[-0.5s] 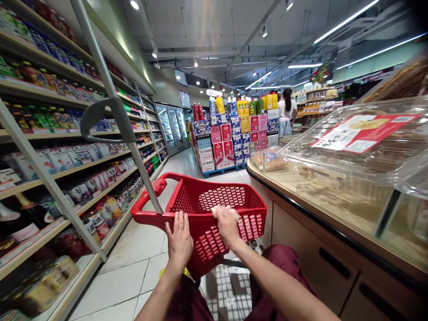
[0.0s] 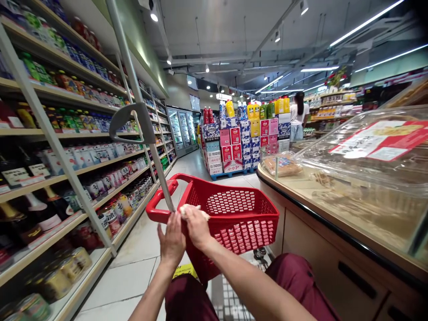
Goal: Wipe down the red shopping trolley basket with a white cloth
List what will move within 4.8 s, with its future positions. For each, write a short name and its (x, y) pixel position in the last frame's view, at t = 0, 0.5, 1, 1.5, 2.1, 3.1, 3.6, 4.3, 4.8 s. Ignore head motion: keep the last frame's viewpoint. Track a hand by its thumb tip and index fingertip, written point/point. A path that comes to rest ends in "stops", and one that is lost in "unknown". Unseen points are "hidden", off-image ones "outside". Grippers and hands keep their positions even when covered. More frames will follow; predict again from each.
white cloth: (193, 212) (199, 213) (243, 210) (271, 208) (245, 210) (246, 212) (205, 214) (172, 196) (156, 181)
left hand: (179, 231)/(179, 212) (186, 233)/(184, 213) (210, 232)/(211, 213) (219, 233)/(219, 214) (218, 234)/(219, 215) unknown
right hand: (193, 218)/(188, 209) (202, 219)/(197, 211) (240, 217)/(233, 207) (267, 215)/(260, 204) (252, 217)/(243, 208) (238, 220)/(232, 208) (211, 222)/(205, 210) (174, 193)/(167, 186) (159, 190)/(154, 182)

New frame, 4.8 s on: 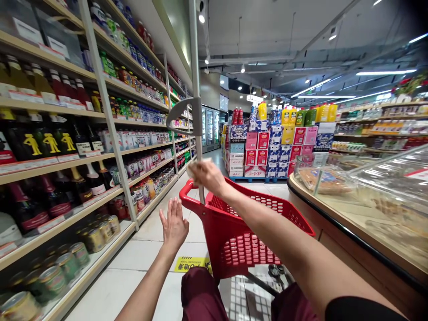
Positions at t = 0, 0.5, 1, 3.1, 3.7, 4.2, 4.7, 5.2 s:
red shopping trolley: (246, 226) (246, 226) (246, 226) (249, 217) stops
white cloth: (194, 169) (200, 195) (206, 218) (292, 249) (303, 235) (265, 217) (286, 220) (303, 222)
left hand: (183, 218)/(181, 199) (187, 223)/(186, 203) (195, 233)/(195, 213) (269, 249)/(276, 233) (263, 243)/(269, 228) (240, 227)/(242, 211) (241, 230)/(242, 212) (241, 231)/(242, 212)

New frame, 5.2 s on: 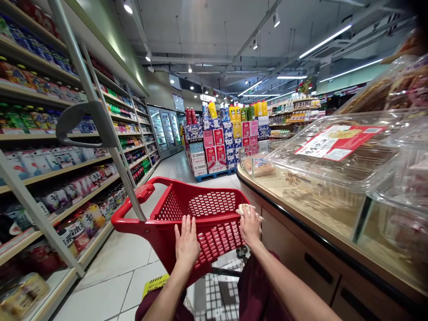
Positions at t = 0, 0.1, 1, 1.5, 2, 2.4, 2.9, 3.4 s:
white cloth: (245, 210) (242, 211) (215, 214) (235, 208) (206, 214) (220, 210) (183, 215) (179, 214)
left hand: (194, 239)/(194, 219) (194, 239)/(193, 219) (196, 241)/(197, 221) (194, 240)/(195, 220) (184, 239)/(182, 218) (145, 236)/(137, 220) (159, 233)/(156, 218) (169, 236)/(171, 217)

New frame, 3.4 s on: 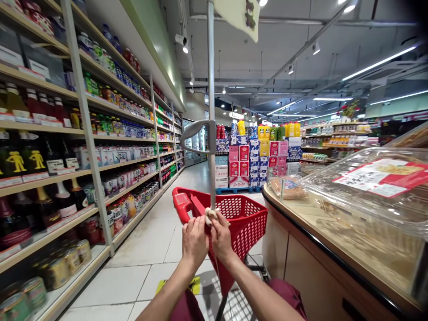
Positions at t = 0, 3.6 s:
red shopping trolley: (226, 227) (218, 233)
left hand: (204, 231)/(206, 215) (220, 213)/(223, 208)
right hand: (215, 226)/(209, 217) (237, 209)/(234, 202)

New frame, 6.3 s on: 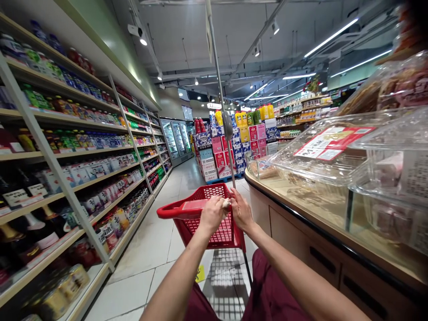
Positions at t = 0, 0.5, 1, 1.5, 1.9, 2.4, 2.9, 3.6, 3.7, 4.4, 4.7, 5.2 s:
white cloth: (225, 204) (210, 205) (182, 205) (205, 207) (197, 207) (214, 207) (194, 207) (211, 199) (229, 193) (206, 201) (223, 192) (237, 197)
left hand: (216, 205)/(218, 200) (206, 207)/(210, 201) (191, 206)/(196, 200) (196, 209)/(200, 202) (191, 210)/(196, 203) (206, 207)/(210, 202) (202, 216)/(195, 200) (192, 216)/(190, 210) (192, 217)/(190, 210) (206, 218)/(201, 213) (207, 214)/(201, 211) (220, 221)/(214, 211)
right hand: (233, 199)/(230, 188) (226, 199)/(224, 188) (222, 200)/(219, 191) (226, 200)/(222, 190) (227, 202)/(222, 194) (229, 203)/(224, 194) (195, 211)/(193, 202) (219, 200)/(213, 197) (225, 195)/(220, 197) (214, 203)/(209, 200) (226, 195)/(220, 194) (238, 194)/(233, 198)

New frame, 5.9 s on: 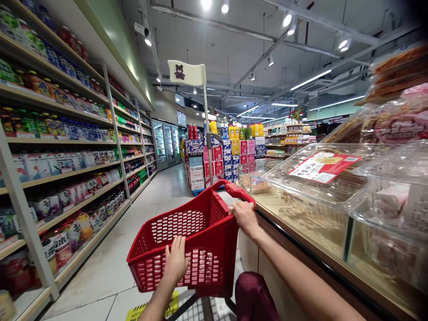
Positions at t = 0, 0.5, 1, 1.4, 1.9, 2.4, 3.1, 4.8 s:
white cloth: (233, 209) (233, 205) (213, 221) (211, 223) (235, 202) (238, 204) (234, 234) (222, 215)
left hand: (187, 253)/(187, 236) (190, 256)/(190, 236) (189, 258)/(192, 234) (186, 260)/(189, 237) (174, 262)/(177, 241) stops
right hand: (230, 209)/(226, 210) (232, 213)/(227, 207) (218, 222)/(213, 218) (216, 224)/(210, 220) (234, 205)/(229, 202) (242, 215)/(238, 206) (239, 234)/(233, 233) (220, 218)/(218, 218)

